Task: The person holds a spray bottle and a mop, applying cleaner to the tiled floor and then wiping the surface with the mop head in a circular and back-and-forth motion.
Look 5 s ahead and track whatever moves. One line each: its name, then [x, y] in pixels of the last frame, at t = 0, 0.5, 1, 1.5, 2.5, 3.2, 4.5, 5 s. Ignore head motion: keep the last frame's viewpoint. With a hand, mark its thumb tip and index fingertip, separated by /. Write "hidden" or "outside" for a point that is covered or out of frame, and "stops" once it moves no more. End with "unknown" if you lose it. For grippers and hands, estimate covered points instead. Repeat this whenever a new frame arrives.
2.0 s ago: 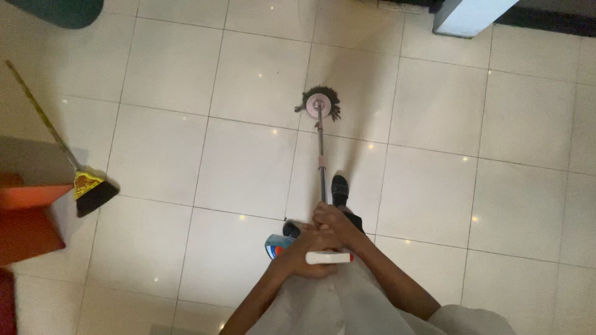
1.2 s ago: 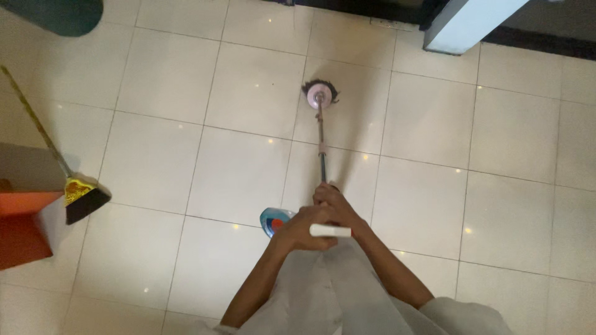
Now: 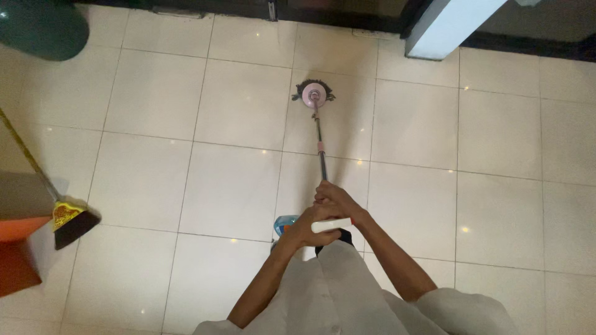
pink spin mop with metal handle: [320, 147] [310, 200] [329, 132] [321, 169] [333, 134] [319, 197] [317, 200] [335, 143]
blue spray bottle with white trigger: [288, 226] [263, 285] [293, 205] [272, 246] [297, 210] [268, 283] [267, 281] [294, 221]
left hand: [337, 234]/[345, 221] [311, 319]/[322, 301] [338, 210]/[345, 196] [321, 264]/[333, 251] [338, 211]/[345, 200] [318, 299]/[325, 288] [316, 313]/[323, 297] [341, 225]/[346, 215]
right hand: [316, 204]/[323, 203] [292, 276]/[304, 269] [322, 174]/[325, 177] [306, 231]/[307, 225] [327, 190]/[331, 187] [299, 263]/[308, 256] [301, 269]/[313, 263] [323, 203]/[329, 200]

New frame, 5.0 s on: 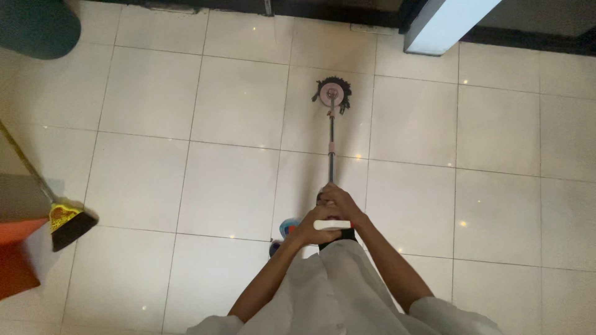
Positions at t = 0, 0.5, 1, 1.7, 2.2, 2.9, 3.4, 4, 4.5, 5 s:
pink spin mop with metal handle: [332, 148] [324, 172] [317, 183] [328, 145] [298, 207] [320, 118] [295, 195] [303, 137] [304, 155] [293, 202]
blue spray bottle with white trigger: [292, 228] [277, 258] [276, 266] [290, 229] [248, 303] [297, 195] [251, 289] [277, 221] [269, 242] [245, 300]
left hand: [339, 232]/[344, 222] [330, 268]/[337, 256] [323, 282]/[331, 268] [339, 231]/[345, 222] [306, 329]/[311, 314] [342, 196]/[347, 185] [317, 306]/[324, 290] [324, 225]/[327, 206] [320, 251]/[327, 240] [305, 319]/[313, 305]
right hand: [321, 208]/[326, 205] [308, 232]/[317, 227] [307, 242]/[314, 238] [321, 205]/[324, 199] [295, 274]/[294, 270] [325, 176]/[331, 169] [297, 263]/[303, 254] [306, 191]/[309, 191] [304, 224]/[311, 215] [283, 269]/[296, 266]

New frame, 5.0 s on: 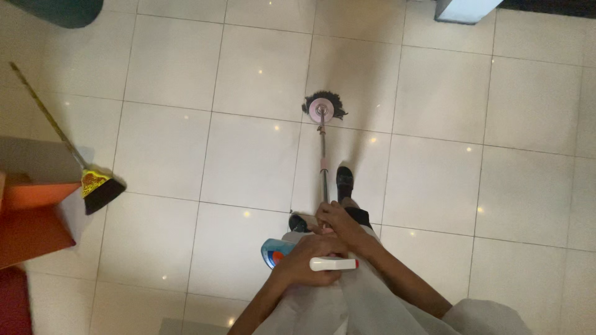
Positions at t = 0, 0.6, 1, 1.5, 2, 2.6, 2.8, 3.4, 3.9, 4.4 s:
pink spin mop with metal handle: [324, 164] [340, 92] [337, 126] [328, 173] [356, 120] [388, 88] [384, 108] [379, 155] [394, 101] [399, 140]
blue spray bottle with white trigger: [278, 253] [312, 172] [301, 211] [275, 251] [310, 202] [366, 166] [355, 187] [338, 233] [364, 177] [359, 213]
left hand: [337, 273]/[345, 260] [355, 175]/[359, 165] [345, 216]/[351, 207] [322, 269]/[330, 258] [359, 209]/[366, 198] [417, 167]/[421, 158] [405, 194]/[411, 183] [392, 251]/[398, 238] [412, 185]/[416, 175] [416, 238]/[430, 224]
right hand: [311, 230]/[323, 228] [339, 152]/[340, 150] [330, 186]/[334, 185] [312, 227]/[314, 225] [338, 182]/[343, 179] [385, 142]/[388, 143] [374, 163]/[380, 161] [362, 217]/[371, 210] [385, 157]/[389, 155] [380, 201]/[387, 197]

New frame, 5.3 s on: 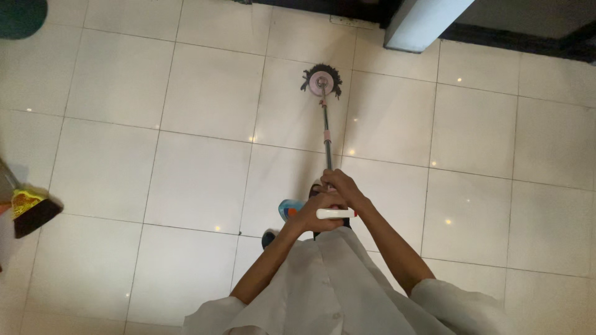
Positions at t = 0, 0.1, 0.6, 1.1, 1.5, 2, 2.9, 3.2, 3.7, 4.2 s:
pink spin mop with metal handle: [327, 136] [328, 140] [309, 196] [321, 148] [327, 139] [308, 190] [332, 146] [318, 196] [334, 157] [339, 154]
blue spray bottle with white trigger: [292, 211] [294, 218] [255, 281] [271, 230] [282, 216] [253, 269] [286, 220] [263, 264] [288, 223] [290, 227]
left hand: [341, 222]/[346, 211] [345, 229]/[350, 218] [306, 311]/[322, 298] [320, 242]/[326, 230] [331, 225]/[341, 218] [302, 306]/[310, 294] [336, 240]/[344, 228] [318, 305]/[331, 287] [338, 245]/[339, 236] [343, 247]/[352, 235]
right hand: [323, 188]/[329, 187] [323, 195]/[332, 192] [294, 251]/[305, 254] [307, 203]/[316, 204] [313, 191]/[326, 193] [293, 250]/[303, 250] [313, 195]/[329, 198] [297, 243]/[313, 248] [316, 202]/[331, 204] [319, 202]/[337, 203]

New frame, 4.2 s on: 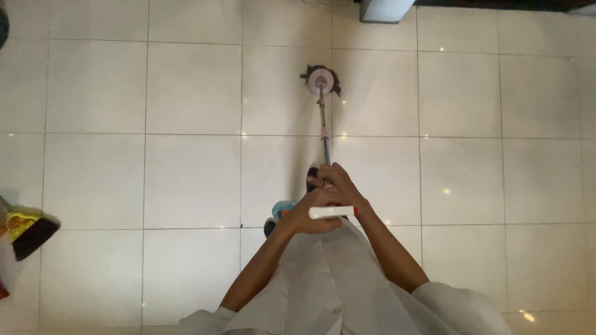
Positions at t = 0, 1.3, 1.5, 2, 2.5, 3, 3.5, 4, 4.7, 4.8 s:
pink spin mop with metal handle: [324, 132] [322, 124] [308, 166] [318, 147] [334, 80] [325, 128] [319, 160] [335, 92] [323, 167] [322, 164]
blue spray bottle with white trigger: [284, 210] [280, 203] [259, 242] [280, 229] [307, 159] [286, 212] [282, 248] [309, 165] [281, 239] [285, 236]
left hand: [339, 223]/[347, 210] [335, 211]/[343, 195] [319, 278]/[328, 259] [334, 246]/[338, 236] [353, 163]/[357, 153] [347, 220]/[354, 208] [342, 262]/[348, 247] [356, 172]/[359, 161] [338, 268]/[346, 254] [339, 266]/[344, 251]
right hand: [311, 183]/[330, 182] [310, 178]/[326, 176] [300, 225]/[310, 224] [309, 203]/[317, 201] [329, 139]/[339, 135] [316, 195]/[330, 186] [309, 213]/[324, 214] [332, 144]/[343, 143] [309, 217]/[324, 221] [311, 216]/[325, 220]

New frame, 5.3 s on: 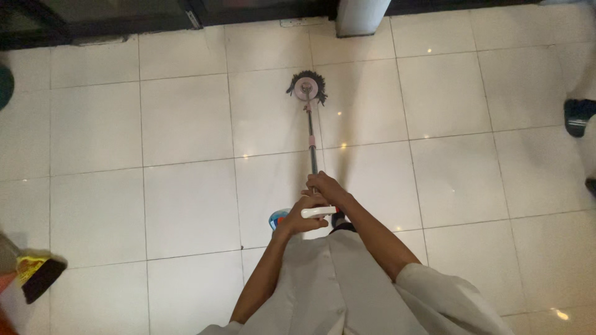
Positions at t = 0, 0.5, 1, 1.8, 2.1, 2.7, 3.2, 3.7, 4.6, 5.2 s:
pink spin mop with metal handle: [312, 141] [342, 128] [349, 136] [355, 196] [370, 192] [463, 169] [495, 155] [503, 128] [494, 104] [498, 109]
blue spray bottle with white trigger: [280, 220] [331, 207] [339, 214] [374, 310] [391, 304] [439, 251] [484, 227] [429, 186] [372, 120] [390, 155]
left hand: [325, 224]/[327, 214] [378, 213]/[378, 201] [385, 217]/[384, 204] [390, 287]/[392, 279] [407, 281]/[409, 274] [471, 238]/[474, 231] [512, 204]/[505, 196] [445, 146]/[426, 142] [378, 81]/[364, 83] [406, 120]/[390, 118]
right hand: [310, 192]/[314, 191] [349, 186]/[355, 187] [351, 189]/[357, 188] [356, 243]/[355, 238] [367, 235]/[367, 231] [433, 207]/[438, 203] [476, 198]/[478, 191] [474, 156]/[481, 156] [486, 133]/[489, 143] [482, 139]/[486, 138]

